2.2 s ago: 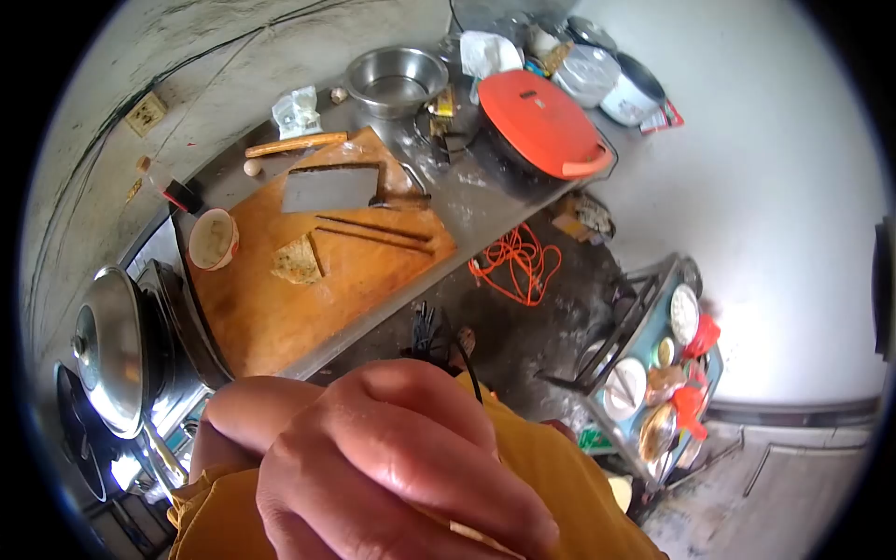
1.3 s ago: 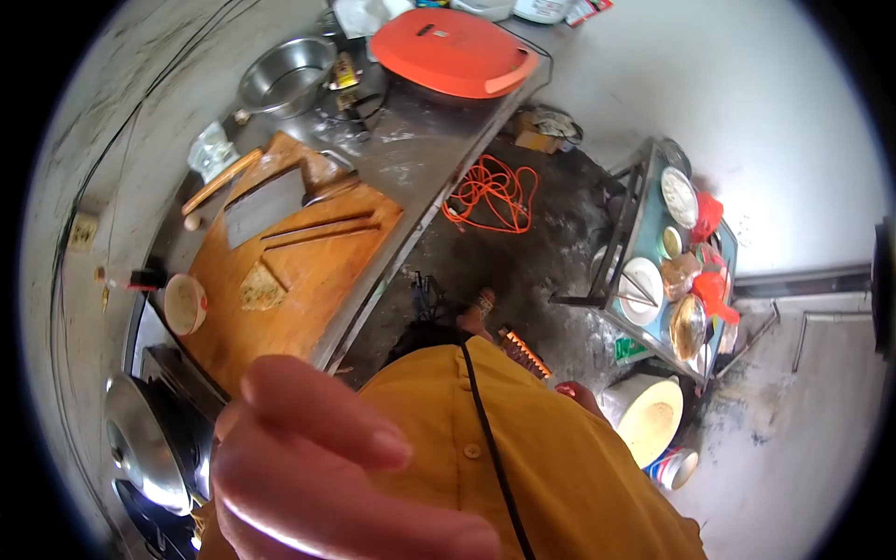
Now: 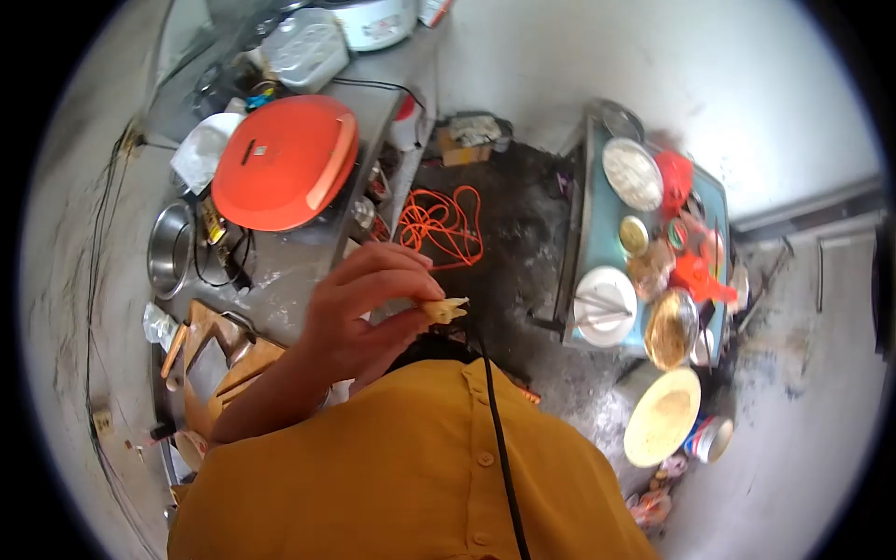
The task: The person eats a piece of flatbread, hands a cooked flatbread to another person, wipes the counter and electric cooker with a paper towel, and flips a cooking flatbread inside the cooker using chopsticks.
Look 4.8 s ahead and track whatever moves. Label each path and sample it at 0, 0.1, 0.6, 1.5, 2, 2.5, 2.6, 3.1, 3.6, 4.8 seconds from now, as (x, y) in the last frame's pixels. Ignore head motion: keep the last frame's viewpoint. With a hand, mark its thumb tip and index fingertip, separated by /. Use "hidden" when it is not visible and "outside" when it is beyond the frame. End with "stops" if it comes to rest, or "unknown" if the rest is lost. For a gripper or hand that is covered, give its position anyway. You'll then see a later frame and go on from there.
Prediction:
small piece of flatbread: (445, 309) (426, 283) (332, 142) (277, 240) (327, 377) (357, 474) (359, 479) (337, 473) (318, 458) (317, 440)
left hand: (425, 314)/(431, 297) (410, 290)/(414, 271) (324, 159)/(319, 138) (290, 253)/(268, 254) (342, 383)/(325, 392) (371, 473)/(356, 487) (373, 478)/(360, 491) (350, 474)/(337, 486) (333, 459)/(317, 470) (332, 443)/(315, 452)
right hand: (553, 427)/(550, 427) (557, 414)/(555, 413) (568, 310)/(567, 307) (308, 158)/(300, 158) (304, 169)/(307, 168) (302, 160)/(310, 161) (304, 160)/(313, 161) stops

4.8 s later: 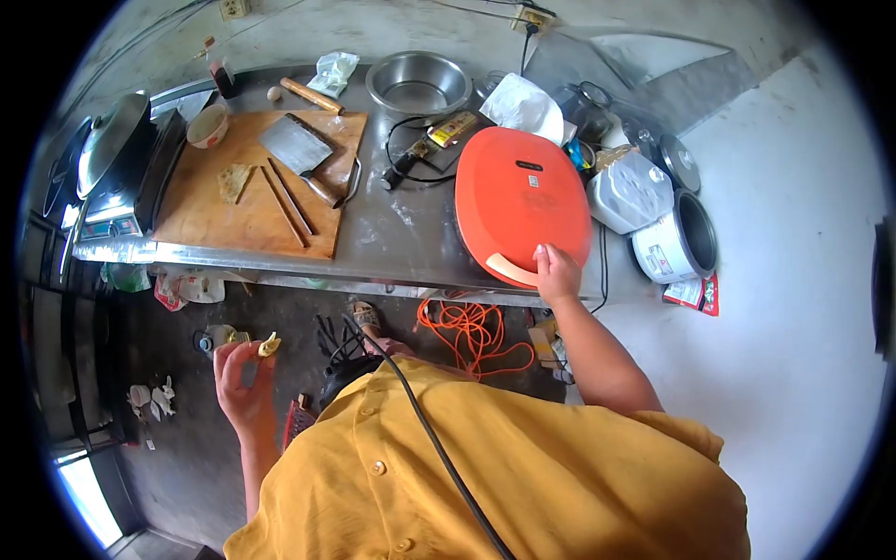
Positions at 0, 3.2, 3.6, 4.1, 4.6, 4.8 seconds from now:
small piece of flatbread: (269, 346) (227, 393) (260, 363) (288, 294) (313, 255) (353, 206)
left hand: (270, 361)/(257, 349) (233, 402)/(217, 393) (259, 378)/(243, 365) (281, 311)/(276, 293) (308, 271)/(298, 248) (344, 227)/(337, 204)

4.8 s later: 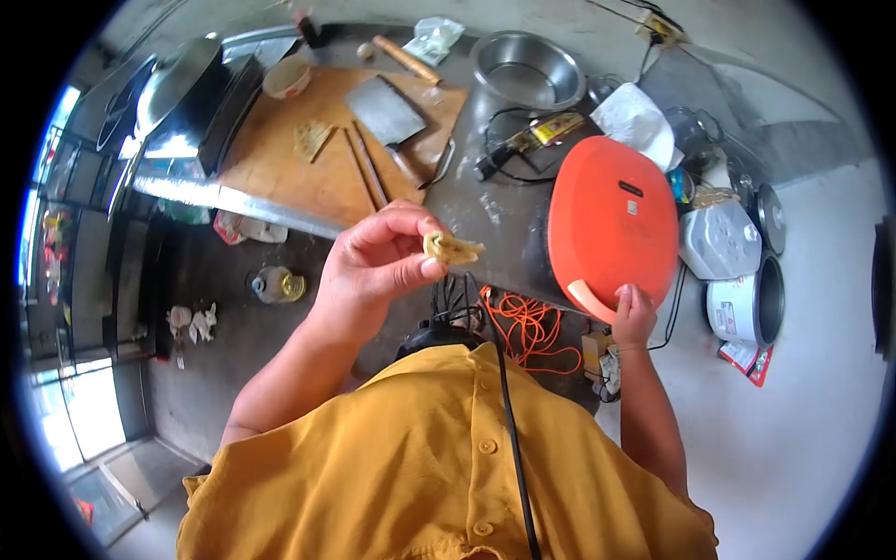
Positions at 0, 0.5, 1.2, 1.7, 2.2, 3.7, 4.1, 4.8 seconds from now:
small piece of flatbread: (452, 249) (671, 463) outside outside outside hidden hidden hidden
left hand: (439, 275)/(433, 240) (655, 465)/(669, 441) outside outside outside outside outside outside/(400, 558)
right hand: (626, 289)/(621, 295) (638, 324)/(640, 320) (384, 518)/(390, 520) (414, 544)/(416, 550) (424, 544)/(426, 548) outside outside outside

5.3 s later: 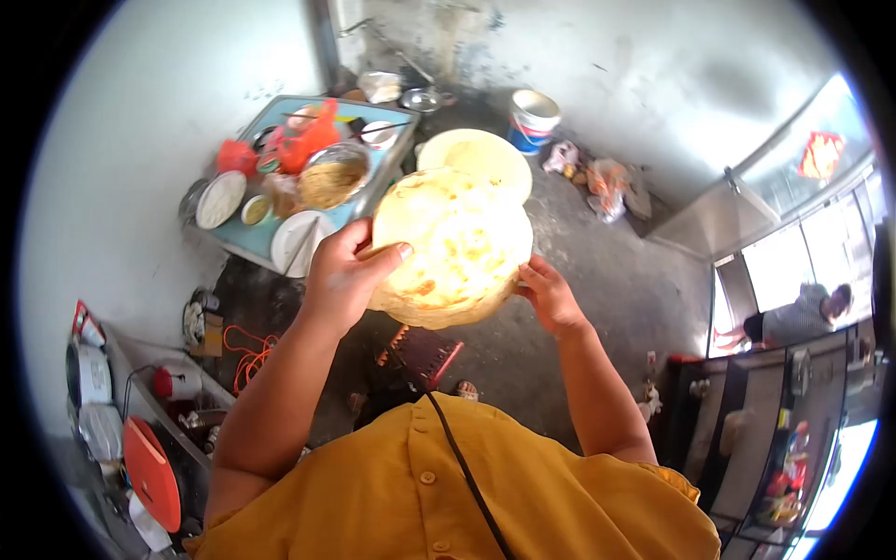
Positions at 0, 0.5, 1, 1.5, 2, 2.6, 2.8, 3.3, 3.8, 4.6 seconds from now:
whole round flatbread: (448, 248) (712, 353) (749, 353) (790, 315) (800, 288) (790, 250) (797, 257) (809, 277) (808, 282) (807, 270)
left hand: (404, 246)/(402, 228) (655, 360)/(651, 354) (700, 389)/(705, 385) (749, 348)/(755, 345) (770, 289)/(781, 268) (768, 251)/(772, 238) (776, 258)/(781, 246) (794, 275)/(796, 268) (797, 283)/(798, 281) (796, 269)/(796, 272)
right hand: (522, 263)/(507, 256) (678, 365)/(629, 354) (725, 395)/(709, 361) unknown

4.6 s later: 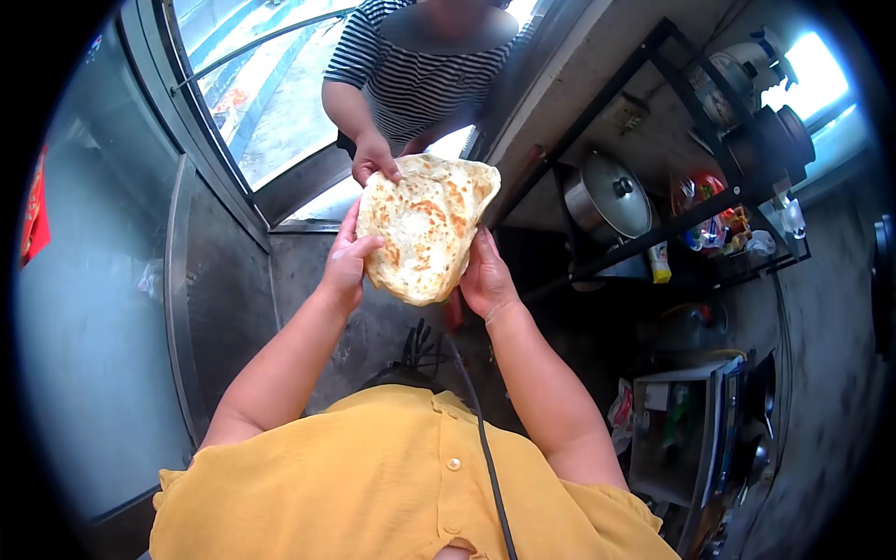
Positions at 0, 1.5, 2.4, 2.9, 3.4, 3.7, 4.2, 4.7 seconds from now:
whole round flatbread: (423, 227) (492, 249) hidden hidden hidden hidden hidden hidden
left hand: (382, 239)/(368, 199) (506, 414)/(533, 416) (635, 508)/(641, 516) (671, 514)/(671, 525) outside outside outside (698, 557)/(697, 559)
right hand: (480, 225)/(461, 216) (562, 510)/(576, 501) outside outside outside outside outside outside

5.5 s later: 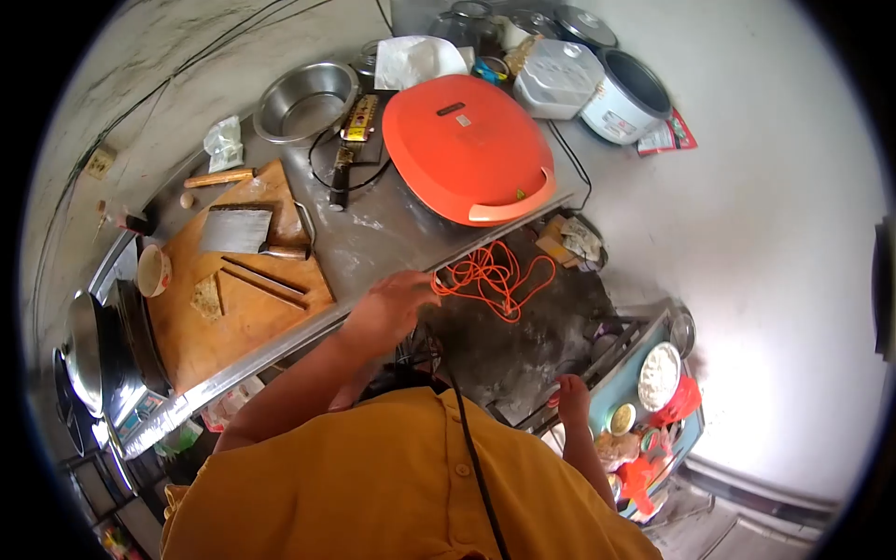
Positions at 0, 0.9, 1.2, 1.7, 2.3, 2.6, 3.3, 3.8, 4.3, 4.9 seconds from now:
white paper towel sheet: (416, 62) (431, 57) (432, 33) (431, 22) (386, 33) (379, 45) (293, 180) (336, 235) (352, 293) (324, 172)
white paper towel sheet: hidden hidden hidden hidden (423, 49) (433, 35) (463, 54) stops
left hand: (407, 308)/(428, 298) (408, 66)/(428, 49) (417, 37)/(420, 33) (422, 16)/(430, 10) (371, 16)/(373, 16) (344, 15)/(350, 17) (305, 172)/(302, 160) (337, 240)/(340, 227) (330, 283)/(327, 275) (303, 169)/(302, 164)
right hand: (560, 381)/(557, 382) (570, 203)/(568, 189) (542, 135)/(542, 119) (415, 41)/(425, 22) (399, 27)/(387, 22) (421, 10)/(424, 8) (438, 147)/(428, 142) (483, 197)/(474, 194) (354, 216)/(347, 217) (354, 180)/(344, 182)

